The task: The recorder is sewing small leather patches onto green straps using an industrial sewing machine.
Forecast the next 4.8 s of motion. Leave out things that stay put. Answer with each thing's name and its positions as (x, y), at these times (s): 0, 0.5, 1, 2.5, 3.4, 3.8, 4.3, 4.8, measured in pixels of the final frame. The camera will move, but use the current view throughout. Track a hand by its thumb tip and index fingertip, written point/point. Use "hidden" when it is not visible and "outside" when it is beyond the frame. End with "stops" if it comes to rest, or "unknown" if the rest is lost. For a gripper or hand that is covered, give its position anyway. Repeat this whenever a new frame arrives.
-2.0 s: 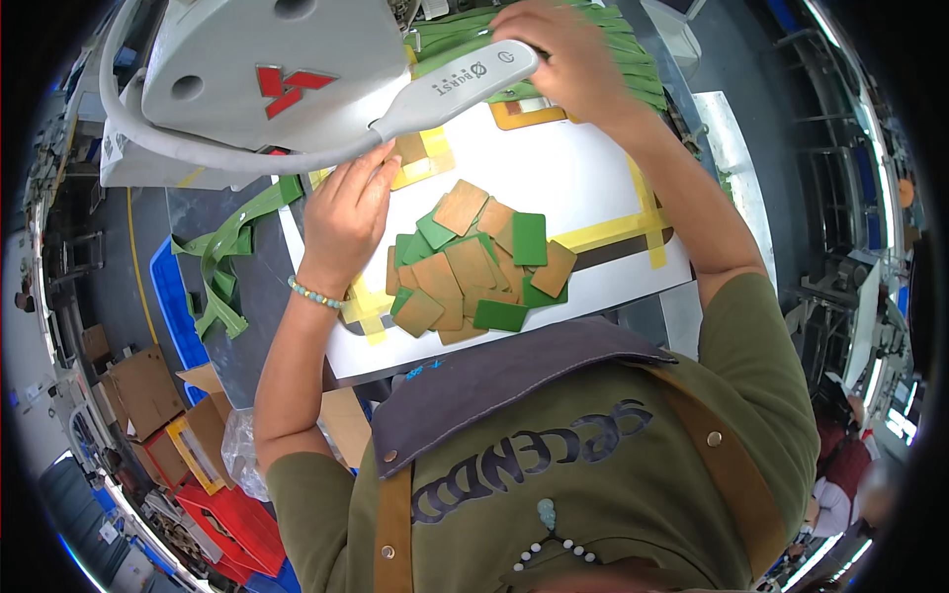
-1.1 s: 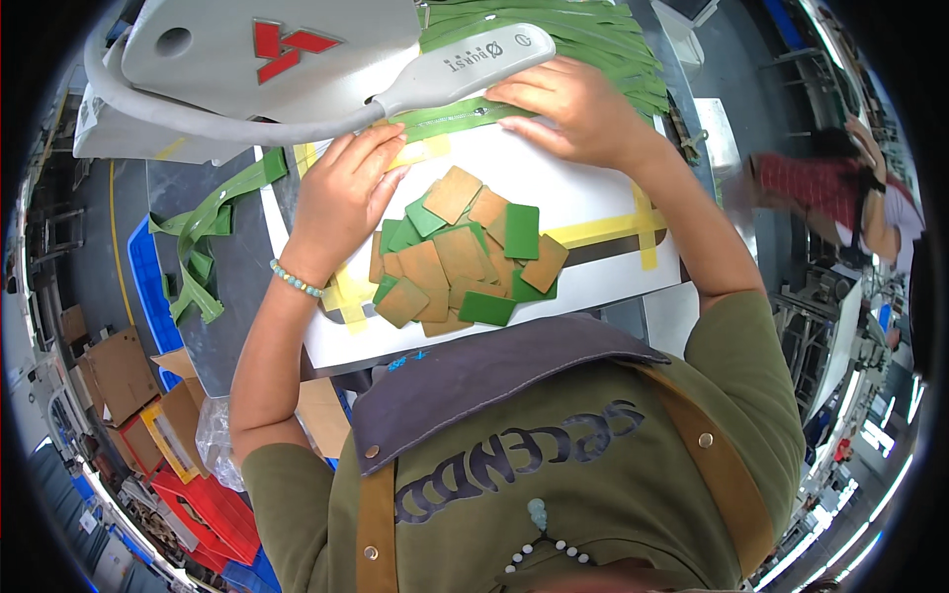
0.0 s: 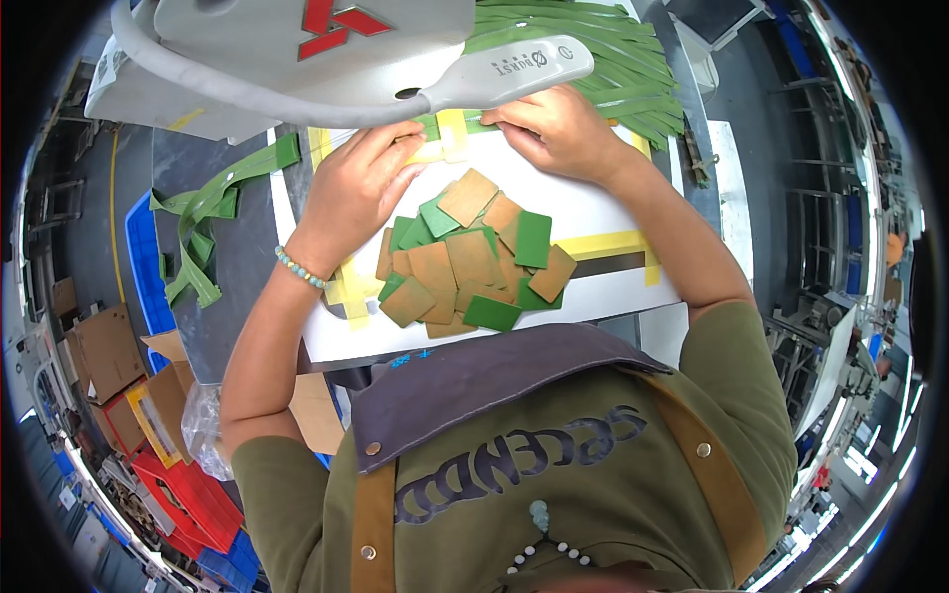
green zipper strap: (477, 120) (430, 129) (410, 138) hidden hidden hidden hidden (428, 129)
left hand: (414, 171)/(417, 144) (411, 174)/(419, 144) (390, 185)/(396, 139) (408, 173)/(413, 146) (393, 174)/(408, 149) stops
right hand: (509, 128)/(496, 125) (466, 153)/(441, 139) (455, 169)/(429, 143) (462, 162)/(443, 144) (457, 162)/(444, 143) (472, 155)/(456, 135) stops

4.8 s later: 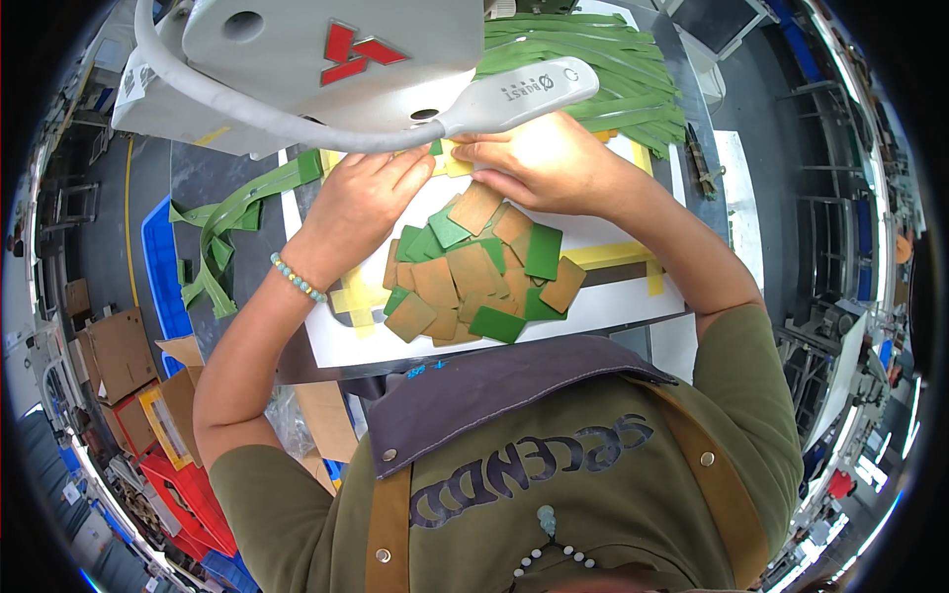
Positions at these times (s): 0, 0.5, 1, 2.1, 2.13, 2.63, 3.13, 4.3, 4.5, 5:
green zipper strap: (437, 147) hidden hidden (305, 254) (291, 247) (212, 302) (311, 307) (234, 246) stops
green and tan leather patch: hidden hidden hidden (319, 187) (310, 181) (294, 195) (378, 200) (271, 197) stops
green and tan leather patch: (474, 206) (474, 206) (474, 206) (474, 206) (474, 206) (474, 206) (474, 206) (490, 205) (472, 213) (477, 227)
pile of leather patches: (476, 273) (476, 273) (476, 273) (476, 273) (476, 273) (476, 273) (476, 273) (471, 281) (461, 288) (489, 263)
left hand: (407, 184)/(421, 165) (397, 181)/(408, 157) (368, 177)/(377, 154) (278, 192)/(328, 176) (263, 189)/(309, 175) (216, 216)/(285, 204) (334, 240)/(372, 222) (112, 295)/(90, 321) (436, 368)/(404, 270) (488, 312)/(462, 210)
right hand: (483, 177)/(465, 156) (483, 172)/(463, 149) (481, 167)/(464, 146) (482, 286)/(467, 252) (494, 273)/(479, 242) (505, 236)/(493, 213) (473, 181)/(477, 162) (505, 328)/(472, 247) (497, 330)/(457, 254) (514, 231)/(495, 197)

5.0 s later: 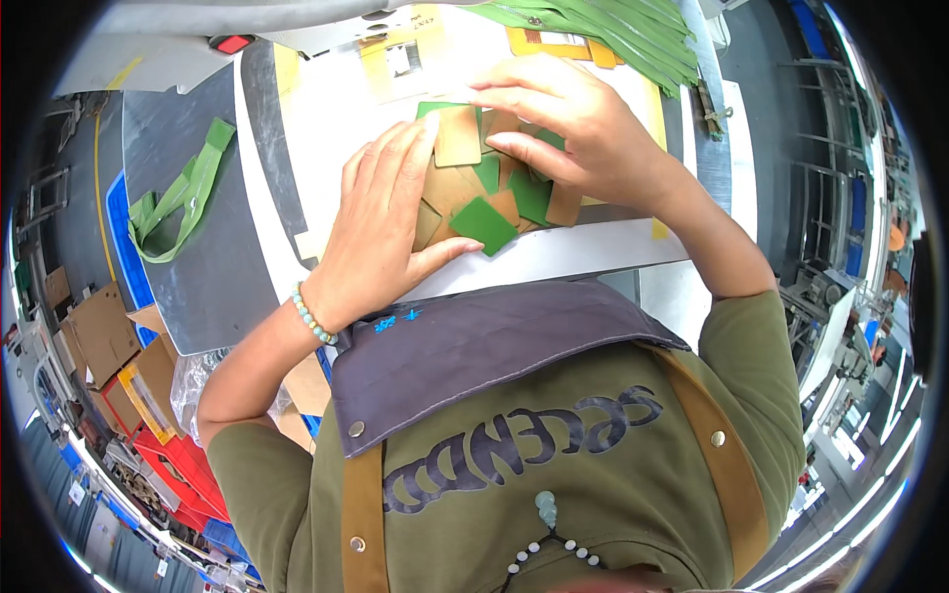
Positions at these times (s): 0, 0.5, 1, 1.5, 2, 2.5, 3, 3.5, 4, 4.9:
green zipper strap: hidden hidden hidden hidden hidden hidden hidden hidden (525, 12) (440, 50)
green and tan leather patch: (457, 135) (427, 132) (356, 114) (385, 68) (408, 66) (409, 65) (399, 63) (390, 62) (390, 62) hidden
left hand: (471, 245)/(439, 122) (421, 168)/(393, 102) (325, 141)/(331, 119) (357, 115)/(379, 87) (365, 103)/(380, 74) (373, 96)/(391, 78) (373, 90)/(391, 75) (349, 99)/(371, 73) (335, 95)/(353, 70) (394, 112)/(398, 70)
right hand: (502, 146)/(479, 105) (473, 136)/(462, 114) (458, 100)/(472, 83) (449, 92)/(427, 65) (454, 91)/(432, 65) (444, 96)/(426, 67) (433, 104)/(423, 68) (496, 2)/outside (545, 0)/outside (482, 44)/(464, 18)

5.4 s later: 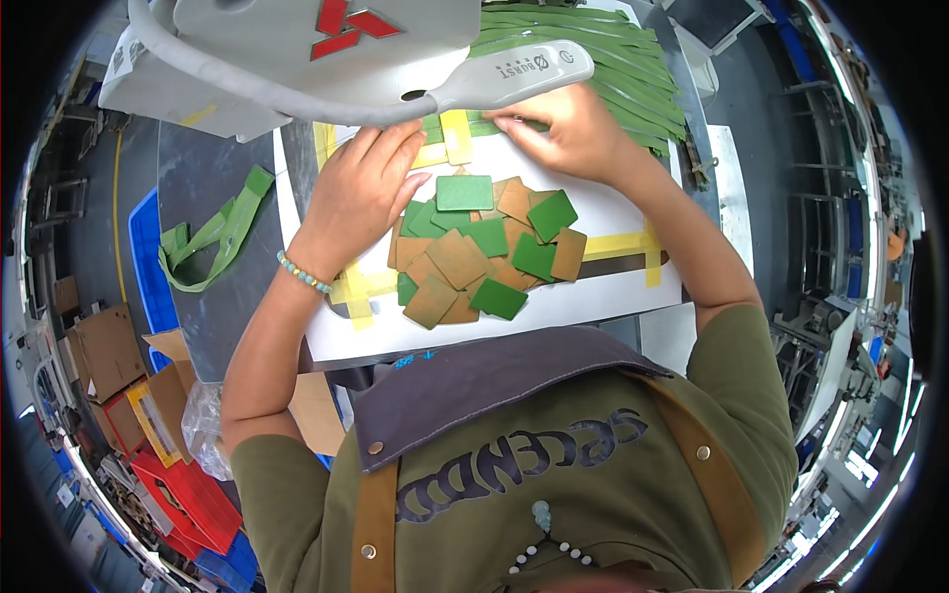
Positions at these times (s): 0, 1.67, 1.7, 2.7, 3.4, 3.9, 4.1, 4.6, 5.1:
green zipper strap: (479, 123) (419, 139) (419, 139) (435, 134) stops
left hand: (418, 177)/(421, 136) (396, 180)/(403, 142) (397, 181)/(406, 140) (417, 175)/(425, 141) (412, 176)/(427, 142) (394, 179)/(420, 146) stops
right hand: (507, 127)/(494, 115) (468, 166)/(433, 145) (468, 165)/(434, 144) (477, 157)/(446, 141) (466, 159)/(452, 142) (466, 162)/(449, 141) (474, 156)/(461, 130) (483, 158)/(463, 134) (487, 161)/(462, 136)

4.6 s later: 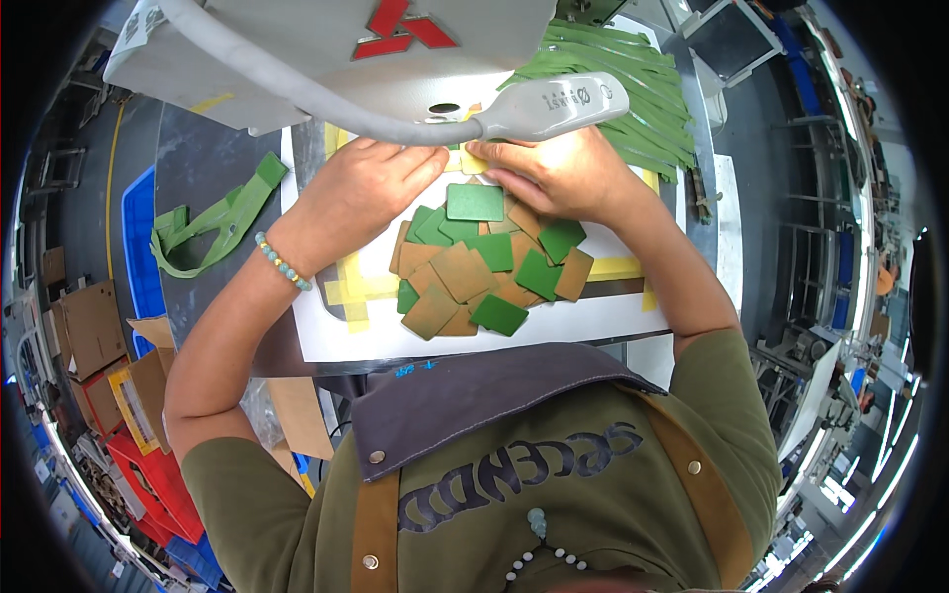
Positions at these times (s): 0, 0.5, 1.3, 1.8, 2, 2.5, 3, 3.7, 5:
green zipper strap: (451, 144) (449, 142) hidden hidden hidden (428, 240) (290, 273) (229, 216) (217, 185)
green and tan leather patch: hidden hidden hidden hidden hidden hidden (341, 171) (308, 131) (276, 164)
left hand: (402, 180)/(440, 155) (397, 181)/(432, 158) (399, 174)/(399, 161) (369, 146)/(365, 122) (377, 150)/(374, 118) (441, 223)/(444, 161) (284, 165)/(359, 157) (220, 145)/(296, 135) (441, 311)/(487, 280)
right hand: (495, 173)/(478, 147) (499, 177)/(477, 149) (491, 156)/(480, 129) (495, 140)/(487, 117) (498, 125)/(501, 105) (457, 304)/(465, 278) (448, 194)/(418, 153) (485, 146)/(476, 126) (535, 272)/(537, 189)

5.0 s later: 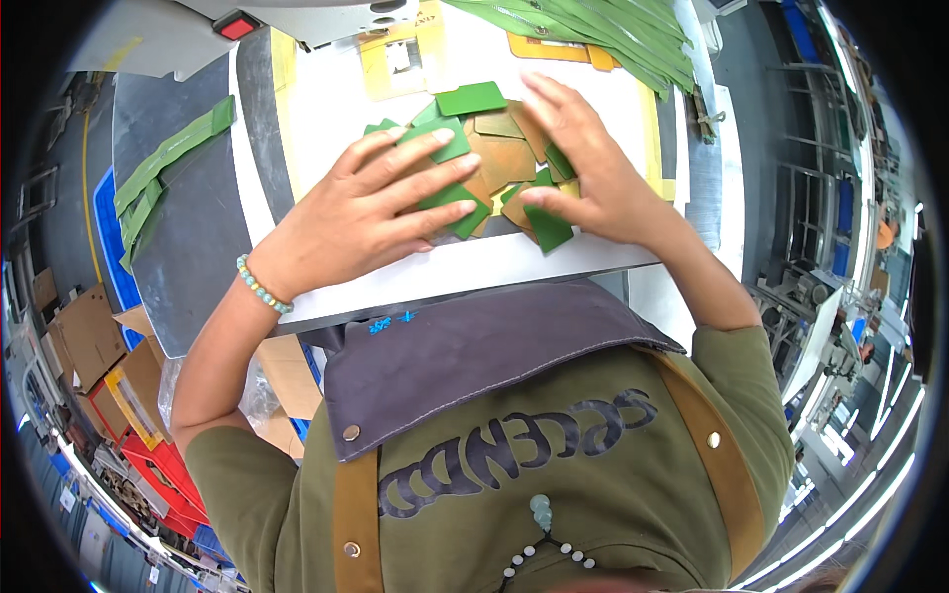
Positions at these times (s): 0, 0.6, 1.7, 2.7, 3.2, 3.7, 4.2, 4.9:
green and tan leather patch: (470, 99) (443, 122) (344, 96) (403, 59) (410, 66) (394, 63) stops
pile of leather patches: (474, 170) (459, 202) (448, 205) stops
left hand: (417, 247)/(465, 206) (423, 235)/(412, 129) (324, 150)/(347, 110) (361, 95)/(386, 70) (372, 95)/(384, 85) (349, 103)/(380, 72) (363, 83)/(389, 64) (338, 90)/(364, 66)
right hand: (521, 193)/(514, 97) (465, 130)/(454, 103) (448, 89)/(417, 51) (445, 87)/(428, 64) (439, 96)/(424, 69) (437, 99)/(420, 70) (410, 114)/(405, 77) outside

